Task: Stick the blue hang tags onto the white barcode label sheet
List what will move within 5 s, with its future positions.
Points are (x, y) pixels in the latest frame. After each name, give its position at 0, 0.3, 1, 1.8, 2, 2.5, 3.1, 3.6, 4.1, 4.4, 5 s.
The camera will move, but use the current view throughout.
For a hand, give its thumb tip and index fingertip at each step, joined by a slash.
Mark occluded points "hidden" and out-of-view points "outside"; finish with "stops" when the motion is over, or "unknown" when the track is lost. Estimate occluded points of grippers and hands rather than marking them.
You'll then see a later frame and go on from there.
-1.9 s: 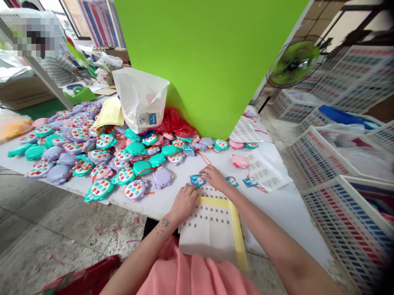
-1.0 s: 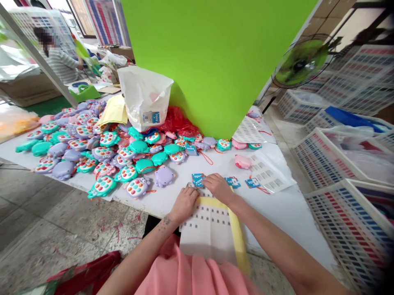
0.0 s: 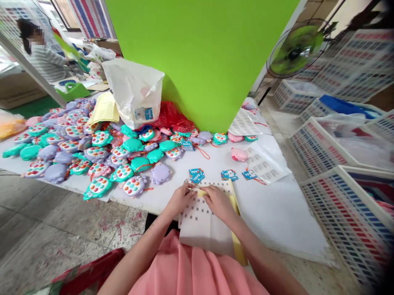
blue hang tag: (197, 178) (197, 178) (197, 178) (199, 184) (199, 184) (200, 184) (199, 183) (199, 183) (200, 184) (201, 184) (228, 170)
left hand: (195, 191)/(196, 189) (194, 187)/(194, 194) (193, 188)/(195, 193) (201, 198)/(201, 198) (201, 199)/(201, 198) (201, 198)/(202, 198) (202, 199)/(203, 196) (201, 199)/(202, 198) (200, 200)/(200, 200) (200, 200)/(200, 200) (198, 196)/(199, 197)
right hand: (205, 195)/(199, 189) (202, 192)/(197, 184) (204, 184)/(202, 185) (206, 179)/(206, 181) (205, 181)/(204, 183) (203, 181)/(203, 183) (204, 182)/(203, 183) (203, 183)/(204, 175) (204, 188)/(200, 181) (204, 188)/(202, 181) (230, 167)/(229, 166)

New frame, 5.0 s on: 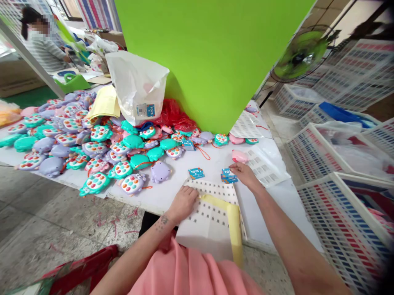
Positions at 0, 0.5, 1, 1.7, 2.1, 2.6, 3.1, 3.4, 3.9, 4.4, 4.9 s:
white label sheet with yellow backing: (209, 227) (206, 224) (210, 217) (211, 218) (208, 217) stops
left hand: (197, 197)/(198, 198) (190, 187)/(193, 182) (190, 188)/(194, 181) (193, 193)/(197, 181) (194, 194)/(200, 187) (195, 187)/(199, 185) (196, 186)/(199, 184) (196, 185)/(199, 184) (197, 185)/(199, 183) (196, 189)/(200, 187) (198, 194)/(199, 193)
right hand: (231, 169)/(229, 167) (197, 194)/(194, 189) (196, 194)/(191, 186) (203, 175)/(202, 174) (200, 168)/(199, 169) (198, 168)/(197, 171) (198, 168)/(197, 171) (198, 168)/(197, 172) (197, 170)/(198, 161) (201, 166)/(198, 162) (201, 180)/(198, 171)

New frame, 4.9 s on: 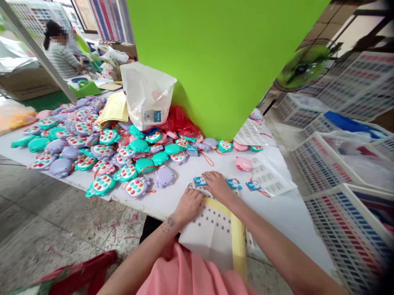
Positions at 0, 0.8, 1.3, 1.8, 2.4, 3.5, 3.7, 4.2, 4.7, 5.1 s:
white label sheet with yellow backing: (213, 230) (213, 230) (213, 230) (212, 228) (215, 225) (217, 222) stops
blue hang tag: (201, 181) (200, 182) (202, 184) (231, 183) stops
left hand: (202, 201)/(203, 200) (201, 200)/(203, 199) (202, 201)/(202, 200) (199, 196)/(202, 193) (195, 193)/(203, 190) (197, 190)/(203, 188) (197, 190)/(200, 183) stops
right hand: (205, 186)/(201, 177) (205, 186)/(201, 180) (206, 186)/(205, 187) (241, 184)/(233, 181) (203, 200)/(199, 196) (200, 203)/(195, 196) stops

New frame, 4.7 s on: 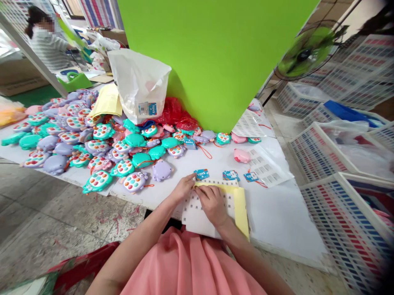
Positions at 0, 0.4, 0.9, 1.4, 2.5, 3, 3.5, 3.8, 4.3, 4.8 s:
white label sheet with yellow backing: (215, 212) (215, 212) (217, 213) (218, 224) stops
left hand: (195, 182)/(198, 174) (195, 181)/(198, 174) (197, 182)/(201, 182) (201, 191)/(204, 188) (202, 188)/(204, 187) (202, 189)/(204, 188) (203, 187)/(204, 186) (203, 187)/(204, 186) (200, 189)/(204, 186) (201, 192)/(202, 191)
right hand: (199, 193)/(194, 189) (199, 193)/(194, 191) (210, 176)/(209, 175) (206, 170)/(206, 173) (206, 172)/(206, 174) (205, 172)/(206, 174) (205, 172)/(206, 173) (206, 174)/(203, 164) (205, 168)/(203, 166) (206, 181)/(201, 176)

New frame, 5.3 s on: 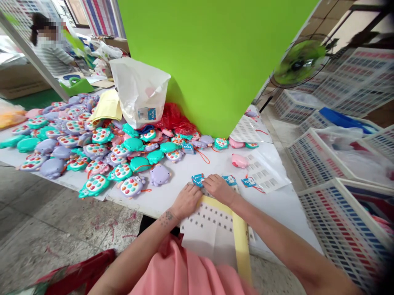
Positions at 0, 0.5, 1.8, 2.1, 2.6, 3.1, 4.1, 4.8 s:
white label sheet with yellow backing: (214, 231) (214, 231) (195, 225) (195, 224) (194, 223) (194, 223) (186, 223) (184, 226)
blue hang tag: (204, 188) (228, 180) stops
left hand: (198, 198)/(200, 197) (198, 197)/(201, 196) (175, 204)/(179, 199) (171, 204)/(175, 199) (172, 203)/(175, 194) (169, 203)/(168, 196) (162, 199)/(160, 205) (189, 210)/(189, 210)
right hand: (206, 185)/(203, 185) (239, 181)/(229, 179) (226, 210)/(220, 209) (224, 210)/(219, 204) (223, 211)/(219, 202) (224, 210)/(219, 200) (206, 216)/(205, 209) (209, 214)/(205, 206)

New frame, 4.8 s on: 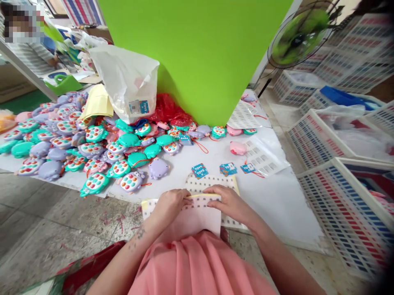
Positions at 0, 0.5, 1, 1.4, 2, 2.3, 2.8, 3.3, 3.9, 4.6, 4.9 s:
small white barcode sticker: hidden hidden hidden hidden hidden hidden hidden (214, 184) (204, 170) stops
left hand: (188, 200)/(189, 200) (197, 196)/(196, 197) (192, 191)/(184, 193) (176, 193)/(168, 197) (211, 192)/(210, 188) (208, 188)/(204, 190) (206, 186)/(204, 190) (206, 186)/(204, 189) (206, 187)/(206, 184) stops
right hand: (209, 202)/(204, 195) (208, 197)/(205, 196) (216, 187)/(215, 189) (218, 188)/(217, 190) (217, 189)/(216, 190) (221, 188)/(219, 186) (217, 188)/(211, 184) (219, 185)/(216, 185) (204, 167)/(203, 170) stops

